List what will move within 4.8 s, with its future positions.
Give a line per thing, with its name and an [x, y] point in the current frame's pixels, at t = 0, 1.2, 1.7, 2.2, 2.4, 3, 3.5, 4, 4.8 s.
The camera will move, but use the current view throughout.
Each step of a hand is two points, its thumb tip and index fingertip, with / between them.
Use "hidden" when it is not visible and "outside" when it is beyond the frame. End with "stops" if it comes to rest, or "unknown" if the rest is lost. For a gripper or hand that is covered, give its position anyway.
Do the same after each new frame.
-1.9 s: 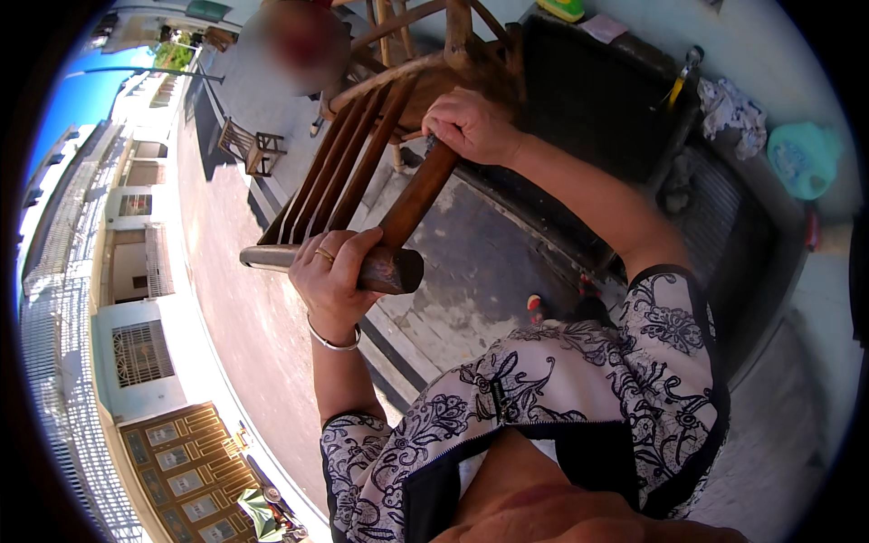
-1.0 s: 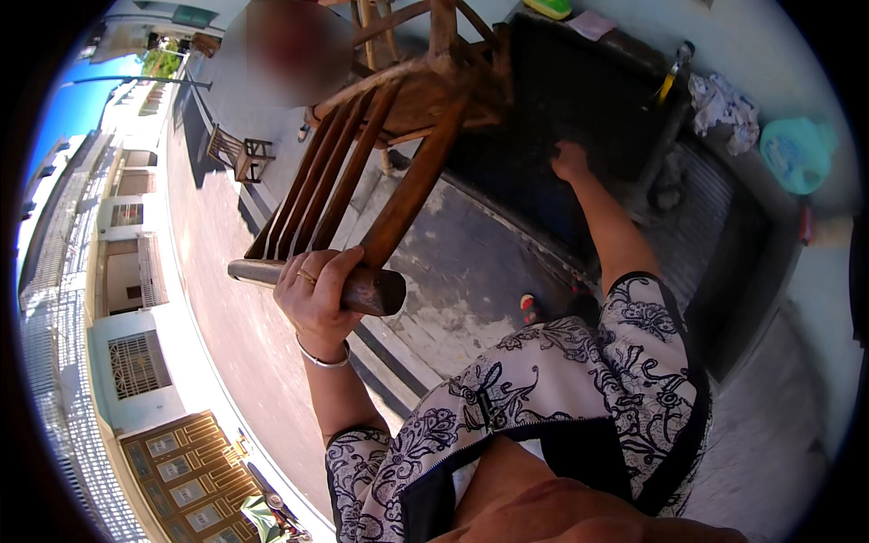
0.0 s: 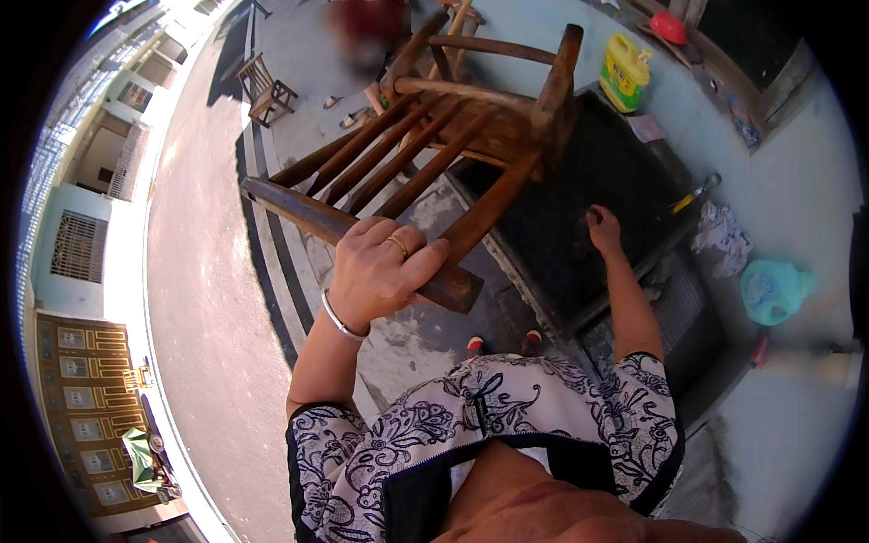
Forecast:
small dark scouring pad: [593, 214] [667, 249] [683, 345] [701, 333] [690, 323] [630, 274] [511, 196] [532, 172] [562, 165]
left hand: [440, 275]/[441, 244] [450, 271]/[456, 257] [457, 282]/[458, 259] [467, 291]/[466, 253] [477, 291]/[477, 253] [483, 281]/[476, 265] [480, 290]/[492, 255] [407, 294]/[403, 271] [511, 287]/[506, 269]
right hand: [589, 214]/[592, 206] [664, 251]/[672, 238] [678, 343]/[689, 339] [685, 332]/[694, 326] [699, 330]/[707, 323] [571, 197]/[548, 203] [529, 171]/[514, 187] [541, 138]/[527, 151] [566, 138]/[552, 152]

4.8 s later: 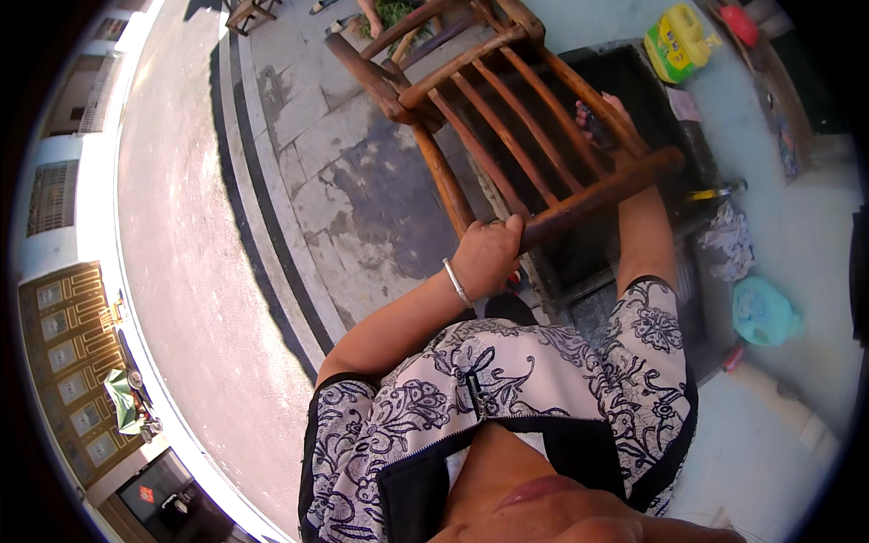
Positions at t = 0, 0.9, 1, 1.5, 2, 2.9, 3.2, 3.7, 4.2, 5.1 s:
small dark scouring pad: [589, 122] [617, 149] hidden hidden hidden hidden hidden hidden hidden hidden
left hand: [514, 256]/[511, 236] [550, 255]/[542, 233] [549, 252]/[540, 230] [549, 248]/[546, 217] [533, 251]/[532, 223] [531, 247]/[530, 220] [531, 251]/[531, 222] [495, 234]/[480, 199] [520, 225]/[518, 230] [514, 208]/[521, 227]
right hand: [600, 94]/[581, 105] [632, 122]/[612, 125] [652, 151]/[640, 148] [577, 191]/[581, 185] [564, 204]/[569, 200] [545, 216]/[549, 213] [616, 162]/[622, 159] [571, 202]/[574, 200] [513, 247]/[515, 240] [500, 254]/[502, 252]

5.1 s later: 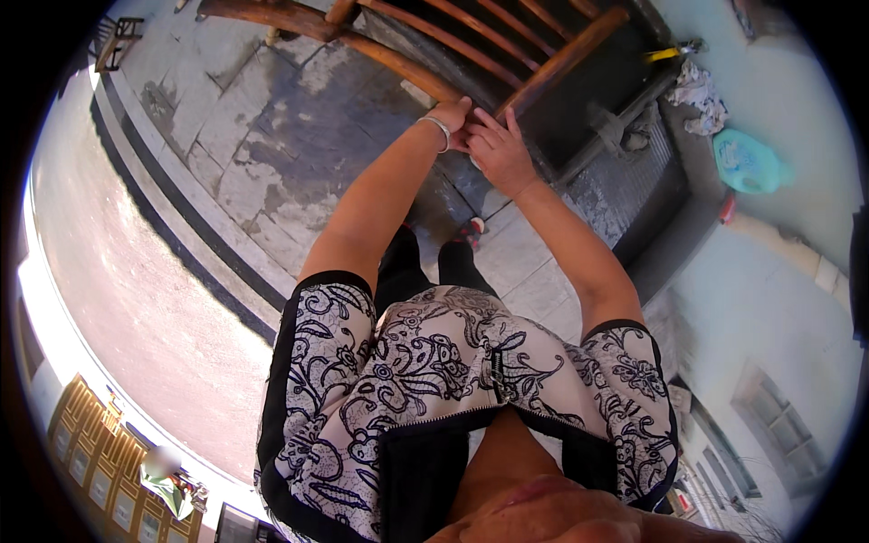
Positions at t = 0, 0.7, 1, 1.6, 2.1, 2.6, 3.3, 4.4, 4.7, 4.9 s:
small dark scouring pad: hidden hidden hidden hidden hidden [577, 76] [566, 42] hidden hidden hidden
left hand: [467, 100]/[480, 119] [463, 102]/[473, 120] [466, 106]/[473, 119] [464, 109]/[470, 122] [455, 107]/[462, 124] [450, 110]/[455, 123] [456, 108]/[459, 121] [459, 99]/[465, 109] [461, 100]/[468, 114] [463, 103]/[470, 116]
right hand: [474, 149]/[476, 145] [556, 53]/[559, 47] [521, 95]/[523, 89] [535, 86]/[538, 78] [542, 70]/[546, 66] [570, 69]/[577, 67] [555, 35]/[562, 32] [474, 153]/[475, 149] [540, 73]/[545, 68] [528, 86]/[530, 78]

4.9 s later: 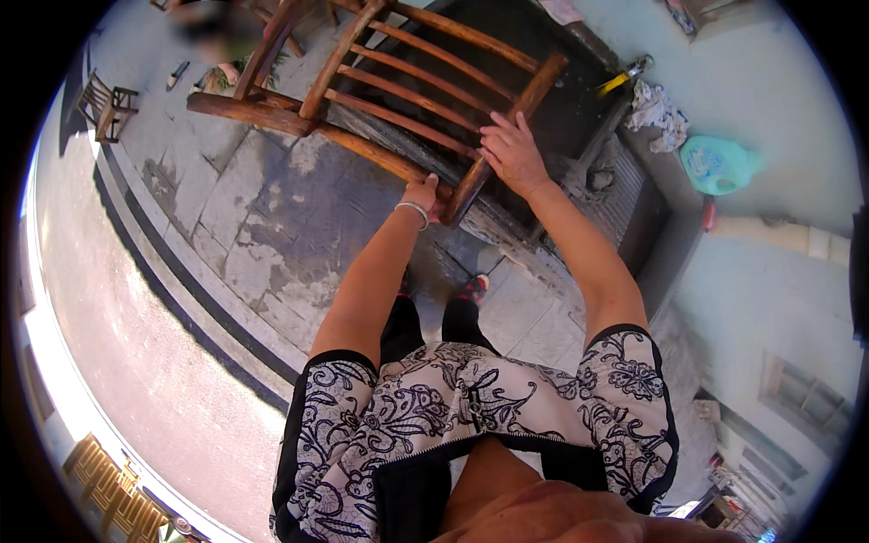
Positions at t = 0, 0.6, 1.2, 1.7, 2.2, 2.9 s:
small dark scouring pad: hidden [597, 66] [551, 54] [596, 111] [608, 187] hidden
left hand: [435, 174]/[443, 186] [440, 181]/[442, 189] [436, 181]/[437, 194] [423, 179]/[429, 192] [414, 173]/[425, 187] [431, 169]/[431, 182]
right hand: [487, 151]/[487, 144] [585, 55]/[589, 63] [541, 46]/[549, 50] [593, 95]/[591, 101] [607, 189]/[613, 178] [513, 153]/[513, 132]

